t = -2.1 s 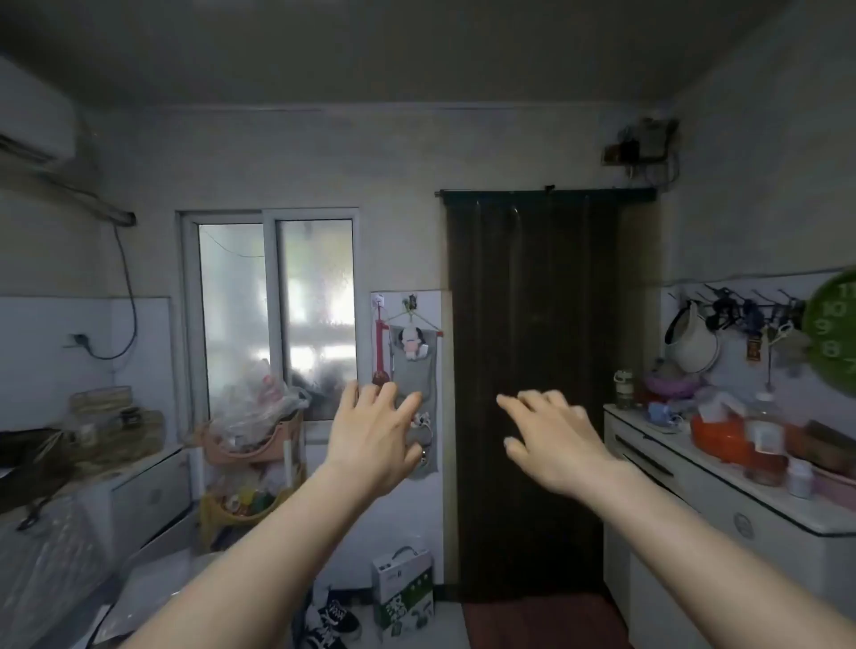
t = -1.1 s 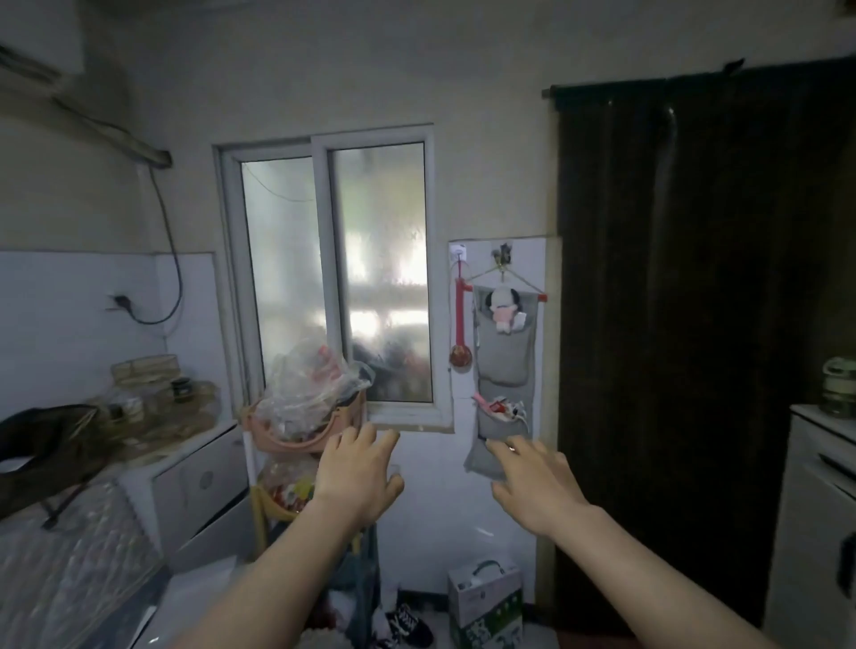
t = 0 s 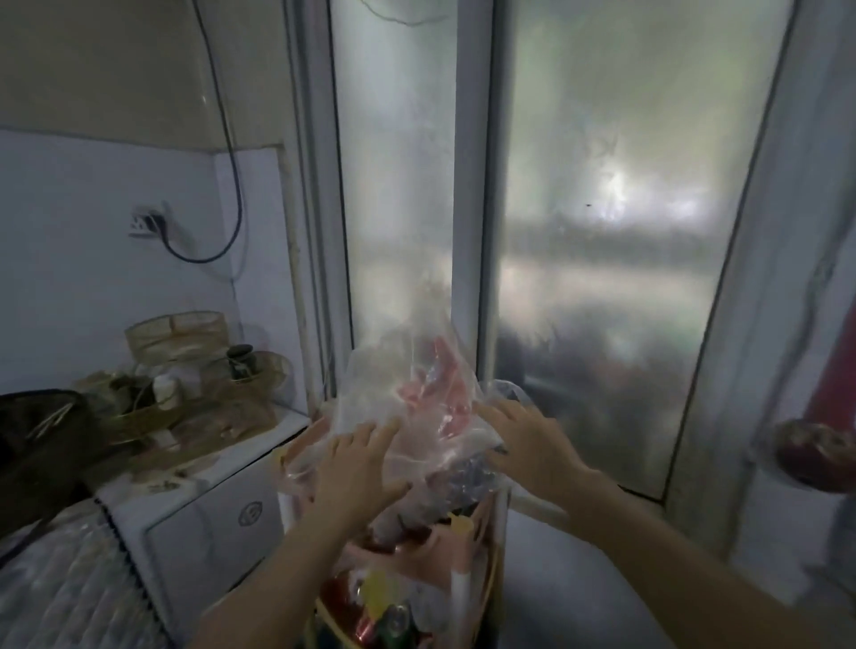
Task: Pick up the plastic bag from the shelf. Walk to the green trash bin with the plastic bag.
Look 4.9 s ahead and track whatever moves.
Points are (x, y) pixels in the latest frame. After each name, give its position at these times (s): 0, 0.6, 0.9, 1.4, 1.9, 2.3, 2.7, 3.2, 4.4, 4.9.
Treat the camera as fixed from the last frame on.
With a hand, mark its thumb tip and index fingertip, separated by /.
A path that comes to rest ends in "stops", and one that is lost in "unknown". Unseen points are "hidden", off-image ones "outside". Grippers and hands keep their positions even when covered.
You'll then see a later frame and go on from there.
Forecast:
clear plastic bag with red print: (408, 408) (417, 399) (427, 389) (458, 381) hidden hidden hidden hidden hidden hidden
left hand: (414, 476)/(395, 411) (411, 405)/(398, 409) (424, 387)/(396, 361) (462, 274)/(443, 266) unknown
right hand: (487, 448)/(473, 399) (461, 418)/(452, 381) (478, 345)/(474, 337) (548, 292)/(556, 248) unknown

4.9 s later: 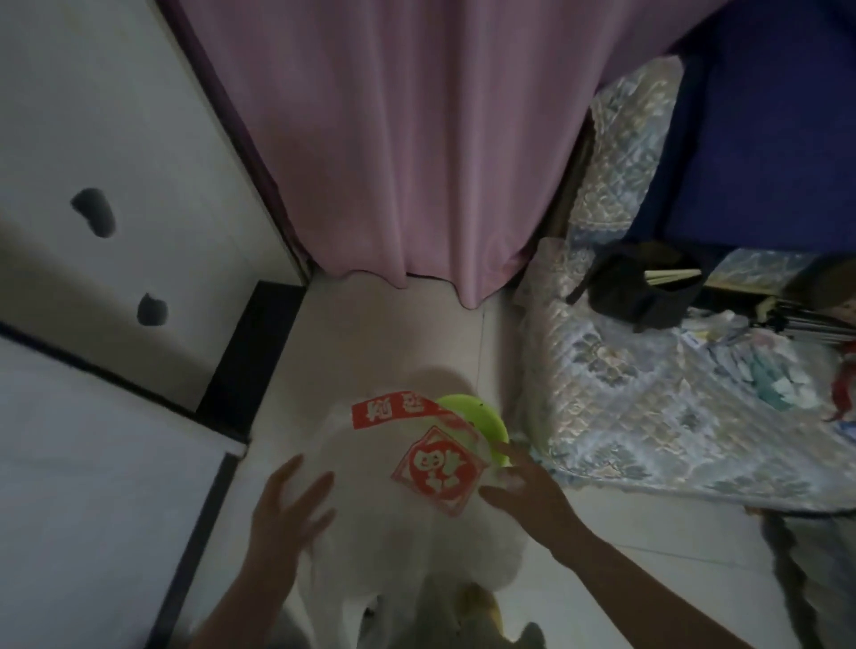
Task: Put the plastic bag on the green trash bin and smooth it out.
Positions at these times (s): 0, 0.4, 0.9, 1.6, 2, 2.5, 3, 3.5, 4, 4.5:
clear plastic bag with red print: (408, 502) (438, 425) (456, 443) (451, 459) (453, 449) (454, 435) (454, 438) (457, 426) (465, 421) (466, 434)
left hand: (320, 498)/(309, 463) (419, 410)/(392, 382) (438, 449)/(427, 407) (430, 459)/(447, 432) (412, 498)/(428, 473) (436, 410)/(434, 402) (448, 417)/(448, 416) (443, 390)/(448, 383) (438, 372)/(448, 371) (433, 387)/(433, 387)
right hand: (476, 490)/(490, 443) (487, 416)/(489, 390) (476, 442)/(483, 418) (469, 461)/(478, 445) (470, 457)/(483, 436) (478, 450)/(484, 440) (469, 452)/(483, 433) (493, 440)/(489, 430) (500, 442)/(509, 426) (511, 437)/(506, 439)

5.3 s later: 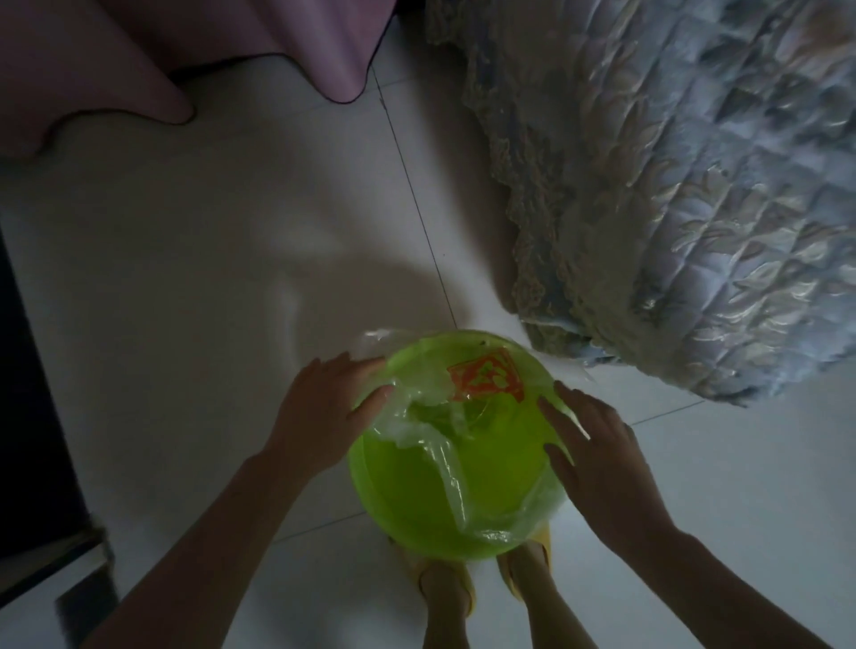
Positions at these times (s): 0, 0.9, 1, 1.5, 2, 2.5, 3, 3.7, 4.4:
clear plastic bag with red print: (461, 422) (456, 431) (455, 434) (451, 450) (449, 382) (451, 374) (451, 383) stops
green plastic trash bin: (459, 444) (459, 444) (459, 444) (459, 444) (450, 381) (451, 374) (450, 381) (449, 386) (447, 388)
left hand: (391, 389)/(387, 359) (370, 487)/(349, 386) (368, 460)/(327, 382) (359, 535)/(366, 541) (354, 478)/(365, 483) (358, 525)/(378, 487) (341, 375)/(335, 359) (329, 369)/(330, 367) (343, 352)/(344, 316)
right hand: (547, 462)/(546, 403) (517, 478)/(565, 387) (526, 474)/(566, 394) (526, 578)/(506, 543) (531, 481)/(512, 479) (555, 520)/(523, 488) (554, 416)/(568, 385) (561, 423)/(556, 398) (560, 394)/(560, 351)

